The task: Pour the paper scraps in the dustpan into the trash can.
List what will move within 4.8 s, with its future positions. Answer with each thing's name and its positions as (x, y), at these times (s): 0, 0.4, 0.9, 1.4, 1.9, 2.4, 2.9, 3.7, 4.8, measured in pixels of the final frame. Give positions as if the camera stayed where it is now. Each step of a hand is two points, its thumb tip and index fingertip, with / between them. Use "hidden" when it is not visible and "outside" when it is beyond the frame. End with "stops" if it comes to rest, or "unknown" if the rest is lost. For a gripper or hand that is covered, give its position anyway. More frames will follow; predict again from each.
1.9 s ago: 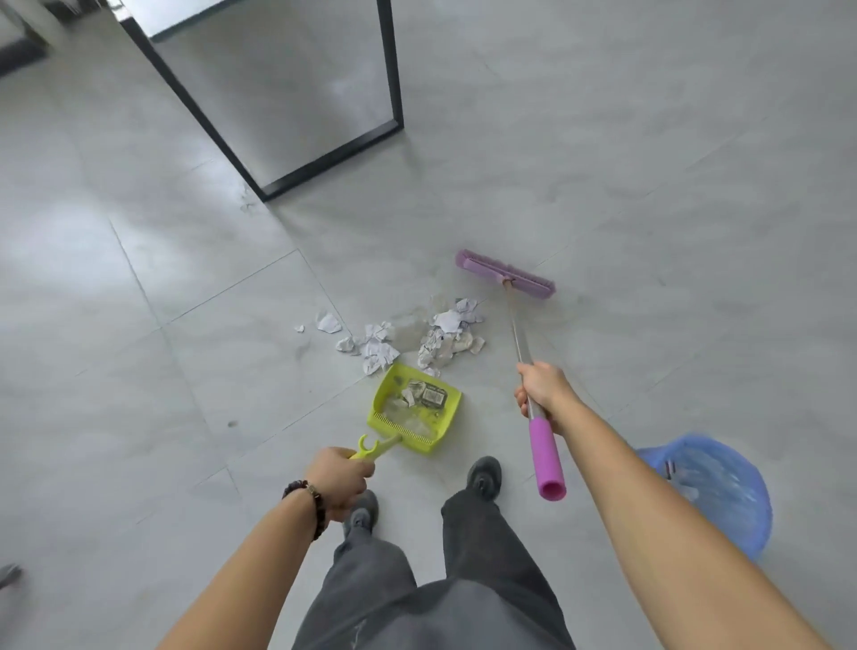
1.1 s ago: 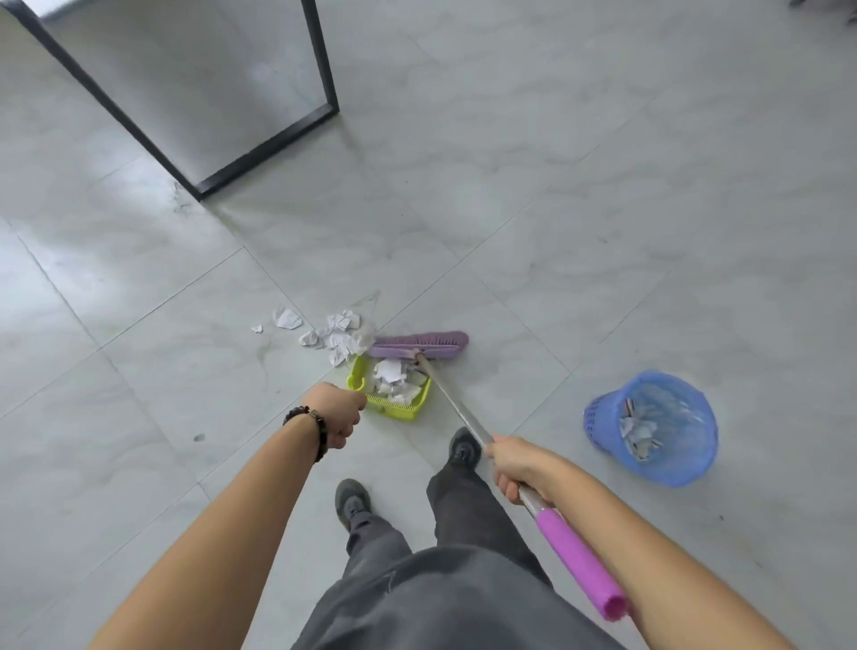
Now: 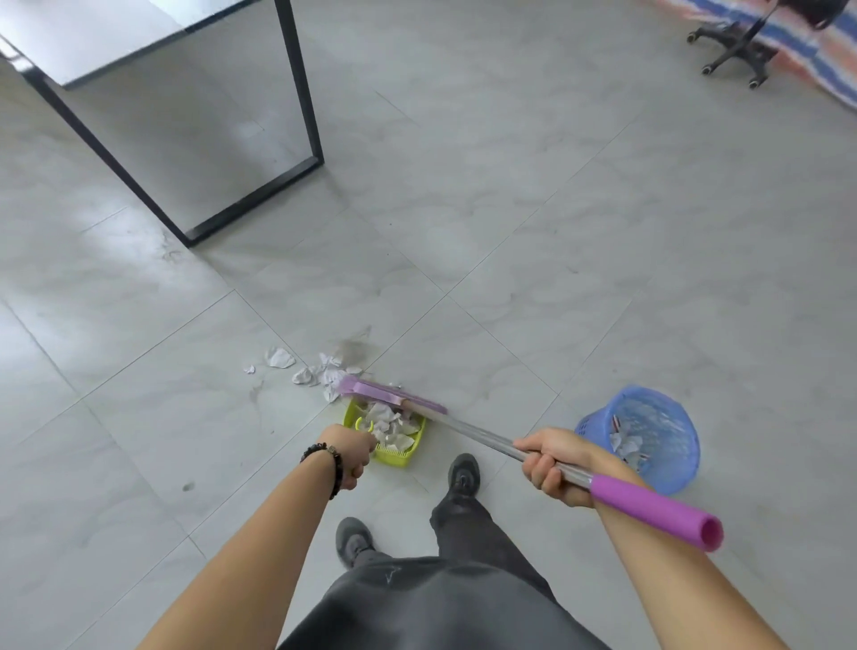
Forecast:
lime green long-handled dustpan: (387, 432) (381, 428) (364, 445) (313, 455) (316, 439) (336, 456) (343, 462) (325, 473) (406, 431)
purple broom with metal handle: (490, 440) (449, 429) (459, 420) (390, 363) (426, 430) (440, 391) (447, 450) (389, 453) (508, 525)
left hand: (360, 457)/(365, 446) (373, 440)/(366, 453) (347, 476)/(346, 481) (288, 518)/(291, 522) (283, 463)/(281, 463) (285, 492)/(286, 491) (306, 489)/(303, 491) (291, 499)/(302, 511) (391, 535)/(394, 528)
right hand: (516, 445)/(523, 456) (464, 470)/(458, 477) (477, 430)/(484, 443) (406, 385)/(401, 396) (462, 446)/(455, 450) (459, 405)/(458, 417) (463, 456)/(470, 464) (401, 467)/(407, 470) (518, 576)/(538, 584)

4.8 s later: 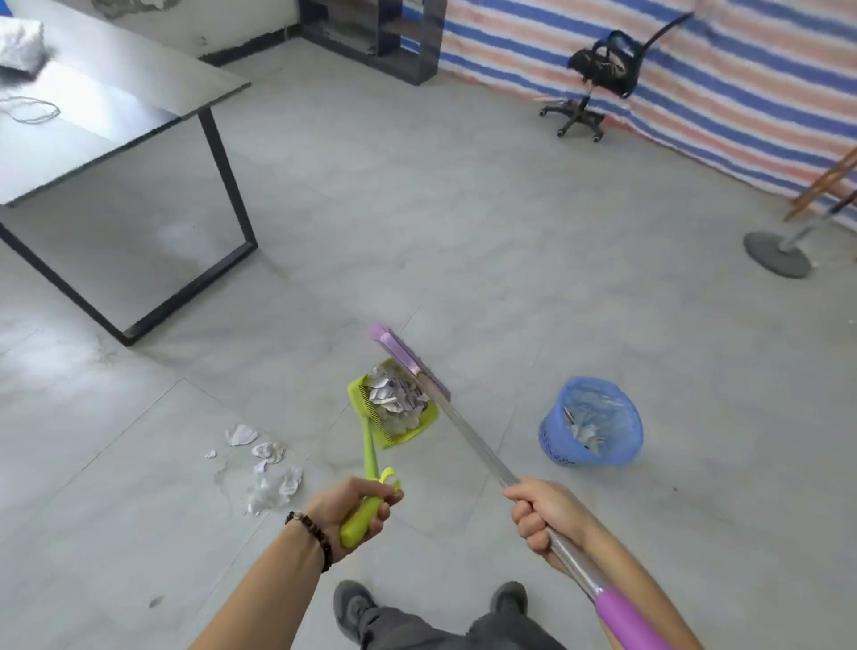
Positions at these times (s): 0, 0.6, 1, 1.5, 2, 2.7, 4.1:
lime green long-handled dustpan: (390, 409) (700, 429) (799, 439) (743, 418) (745, 413) (739, 417) (765, 410)
purple broom with metal handle: (487, 457) (837, 533) outside (839, 616) (829, 607) (824, 622) (841, 628)
left hand: (395, 497)/(396, 493) (664, 504)/(656, 497) (737, 563)/(739, 561) (654, 559)/(654, 553) (635, 557)/(635, 550) (624, 556)/(622, 546) (658, 549)/(649, 544)
right hand: (505, 496)/(520, 492) (829, 593)/outside outside (808, 643)/outside (794, 638)/outside outside outside

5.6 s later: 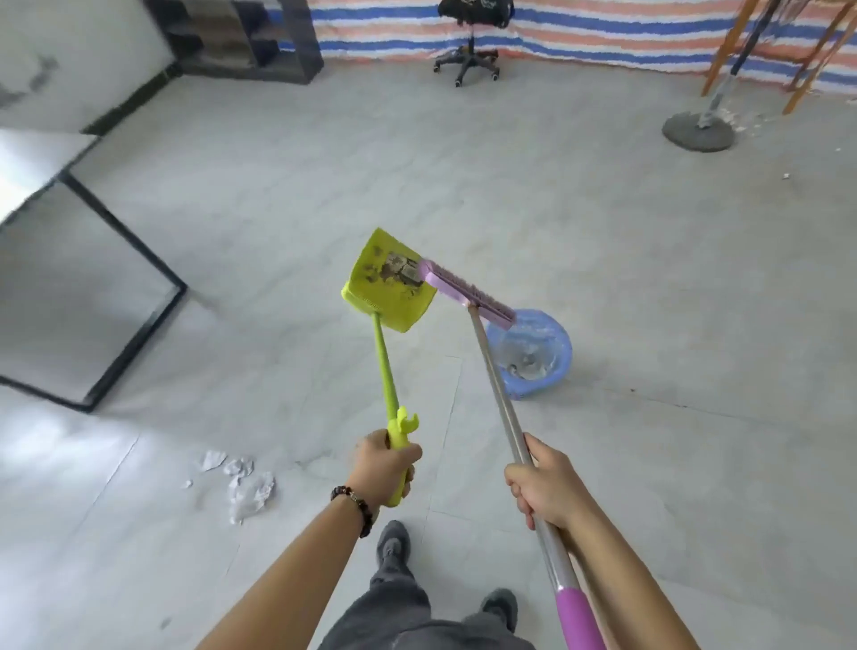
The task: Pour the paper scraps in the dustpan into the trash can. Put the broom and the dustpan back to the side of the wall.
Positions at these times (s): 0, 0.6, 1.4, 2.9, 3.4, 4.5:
lime green long-handled dustpan: (388, 285) (64, 522) (35, 521) (219, 502) (205, 479) (218, 476)
purple broom with metal handle: (508, 413) (225, 452) (90, 420) (213, 395) (236, 396) (197, 419)
left hand: (419, 454)/(408, 455) (156, 565)/(145, 569) (142, 521)/(138, 518) (243, 558)/(236, 559) (228, 520)/(224, 520) (241, 523)/(240, 524)
right hand: (518, 479)/(511, 470) (261, 470)/(250, 471) (124, 402)/(124, 417) (253, 384)/(257, 392) (265, 392)/(273, 397) (221, 411)/(229, 417)

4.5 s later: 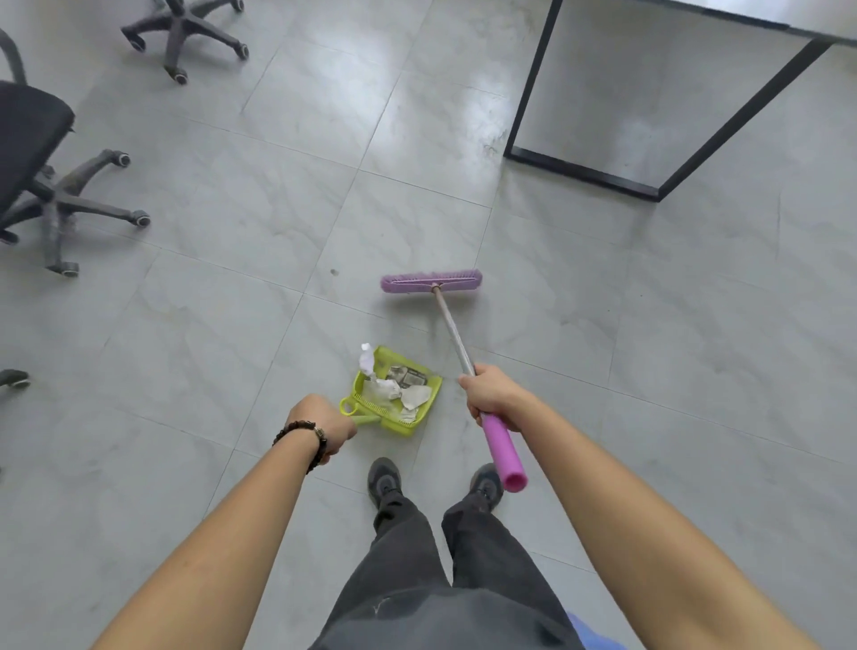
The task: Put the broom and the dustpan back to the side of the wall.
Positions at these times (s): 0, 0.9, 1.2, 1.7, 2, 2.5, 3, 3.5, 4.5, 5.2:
lime green long-handled dustpan: (395, 394) (336, 416) (325, 411) (340, 441) (364, 465) (311, 446) (229, 402) (249, 405) (291, 427) (346, 456)
purple broom with metal handle: (462, 354) (422, 370) (406, 411) (459, 450) (488, 440) (430, 461) (300, 434) (349, 517) (338, 550) outside
left hand: (340, 436)/(339, 435) (309, 441)/(309, 441) (295, 444)/(297, 442) (304, 454)/(303, 457) (291, 493)/(294, 499) (235, 463)/(234, 469) (166, 415)/(171, 415) (210, 407)/(207, 407) (268, 422)/(257, 433) (268, 509)/(278, 503)
right hand: (469, 385)/(465, 387) (435, 406)/(432, 422) (428, 457)/(426, 472) (486, 478)/(491, 493) (489, 478)/(483, 487) (419, 517)/(408, 521) (298, 493)/(297, 497) (362, 565)/(357, 588) (330, 595)/(326, 606) outside

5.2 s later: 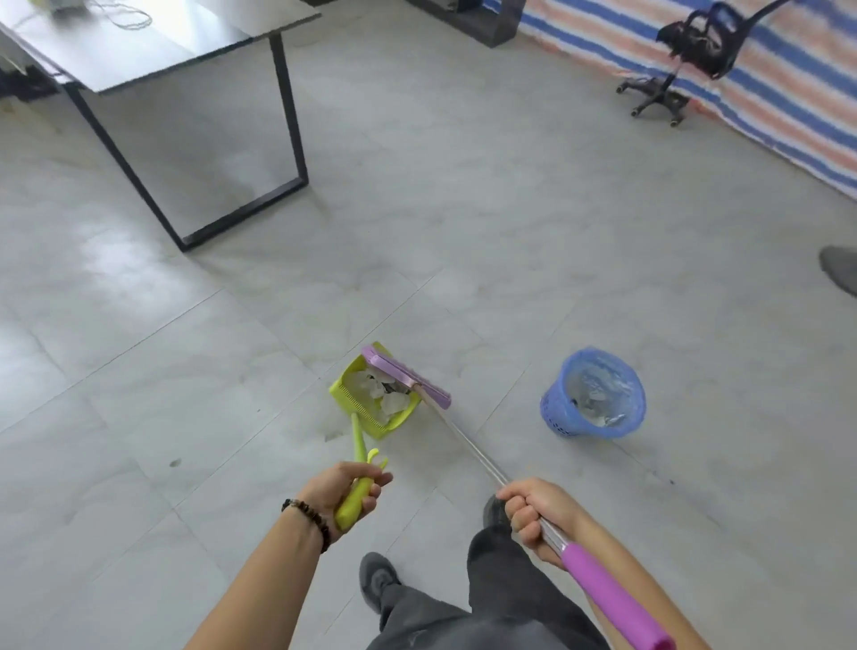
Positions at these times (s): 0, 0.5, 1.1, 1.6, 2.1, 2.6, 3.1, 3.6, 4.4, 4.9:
lime green long-handled dustpan: (374, 398) (639, 318) (775, 416) (761, 419) (770, 416) (746, 395) (768, 398) (758, 381) (676, 320) (409, 384)
purple broom with metal handle: (485, 461) (729, 444) outside outside (848, 644) (822, 627) (818, 608) (839, 601) (839, 491) (537, 384)
left hand: (381, 477)/(381, 473) (602, 457)/(599, 448) (674, 566)/(679, 558) (636, 545)/(640, 546) (640, 522)/(654, 527) (626, 507)/(634, 508) (645, 514)/(631, 507) (643, 507)/(632, 501) (662, 437)/(653, 439) (439, 423)/(436, 415)
right hand: (499, 499)/(517, 495) (727, 513)/(725, 492) (853, 628)/outside outside outside outside outside outside (815, 532)/(843, 537) (539, 399)/(561, 394)

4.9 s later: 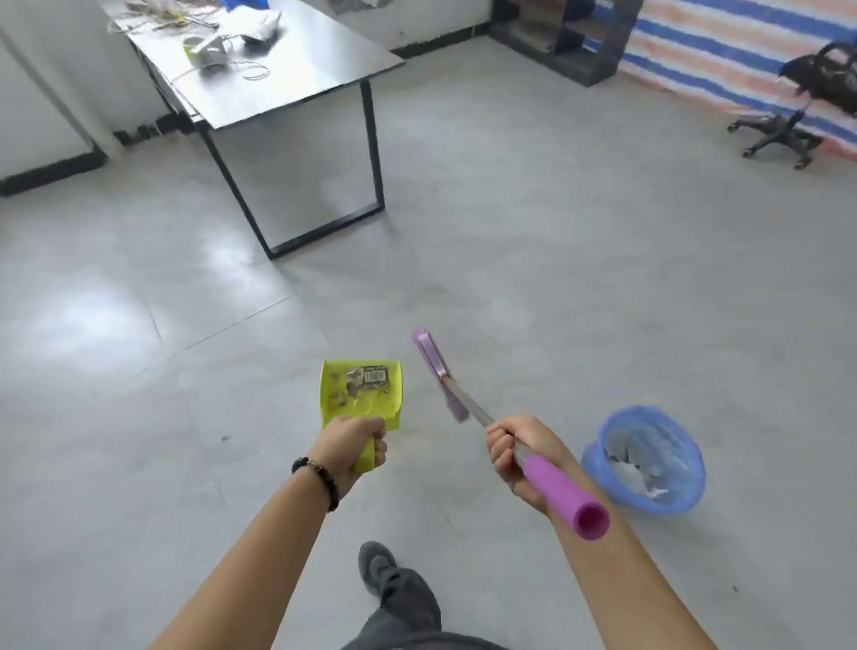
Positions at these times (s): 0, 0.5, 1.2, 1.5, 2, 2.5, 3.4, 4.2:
lime green long-handled dustpan: (360, 397) (174, 341) (44, 150) outside outside outside outside outside
purple broom with metal handle: (482, 417) (262, 306) (94, 152) (42, 125) outside outside outside outside
left hand: (383, 439)/(380, 430) (180, 343)/(169, 337) outside outside outside outside outside outside
right hand: (486, 433)/(500, 431) (270, 298)/(271, 289) (67, 136)/(71, 139) (12, 103)/(25, 110) outside outside outside outside

